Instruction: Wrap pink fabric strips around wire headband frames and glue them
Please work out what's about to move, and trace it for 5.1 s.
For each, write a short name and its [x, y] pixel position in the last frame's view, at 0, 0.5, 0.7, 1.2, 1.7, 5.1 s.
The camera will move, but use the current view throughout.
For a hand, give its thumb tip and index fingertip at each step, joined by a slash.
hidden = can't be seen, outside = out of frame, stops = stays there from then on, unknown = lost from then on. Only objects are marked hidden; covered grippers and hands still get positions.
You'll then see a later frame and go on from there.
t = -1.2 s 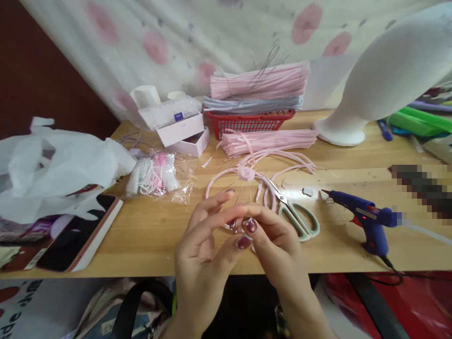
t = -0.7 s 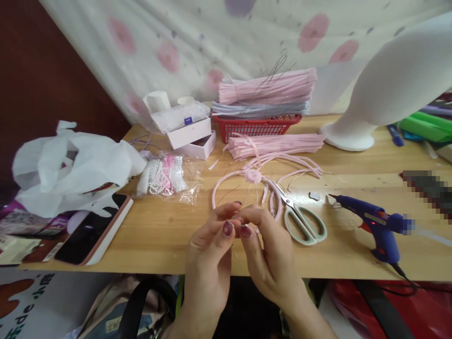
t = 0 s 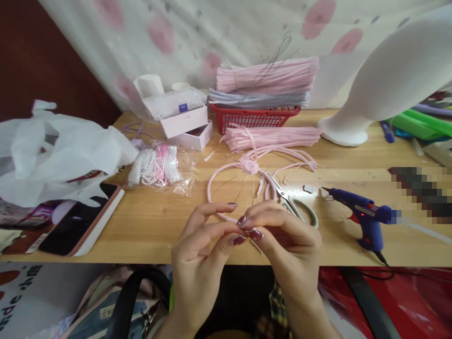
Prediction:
short pink pipe cleaner wire: [249, 239] [244, 237] [245, 238] [243, 234] [236, 233] [202, 189]
left hand: [236, 231]/[245, 234] [236, 235]/[248, 243] [233, 237]/[247, 241] [231, 231]/[245, 237] [222, 226]/[223, 222] [200, 192]/[199, 192]
right hand: [247, 228]/[244, 230] [253, 241]/[238, 237] [255, 238]/[240, 241] [254, 233]/[233, 234] [242, 229]/[233, 235] unknown

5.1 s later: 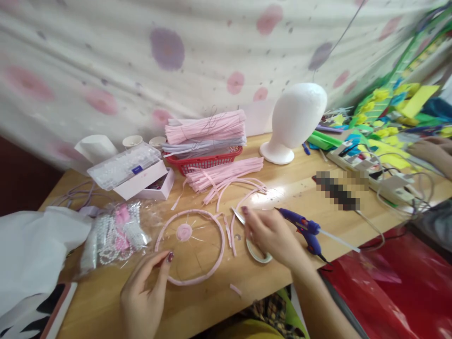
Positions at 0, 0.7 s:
left hand: [170, 258]/[170, 255] [169, 270]/[168, 268]

